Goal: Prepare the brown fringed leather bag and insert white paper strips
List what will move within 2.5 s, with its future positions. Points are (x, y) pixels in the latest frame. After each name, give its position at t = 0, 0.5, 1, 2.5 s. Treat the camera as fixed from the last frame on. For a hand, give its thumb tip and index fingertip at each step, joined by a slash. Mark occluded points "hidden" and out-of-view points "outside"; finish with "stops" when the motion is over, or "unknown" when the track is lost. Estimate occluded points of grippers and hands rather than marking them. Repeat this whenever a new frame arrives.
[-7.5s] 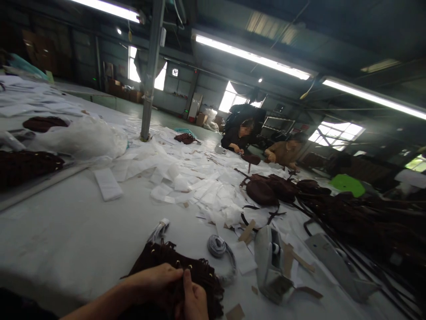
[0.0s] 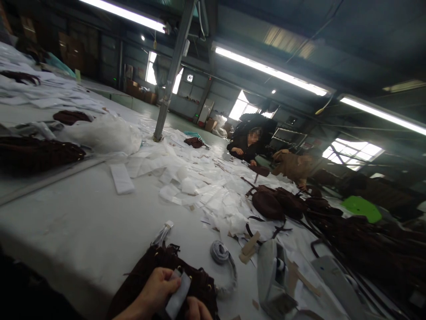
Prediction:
brown fringed leather bag: (166, 284) (162, 281) (158, 283) (155, 281)
white paper strip: (178, 295) (174, 292) (169, 288) (168, 295)
left hand: (186, 276)/(180, 287) (173, 281)/(175, 265) (176, 284)/(173, 283) (170, 276)/(171, 284)

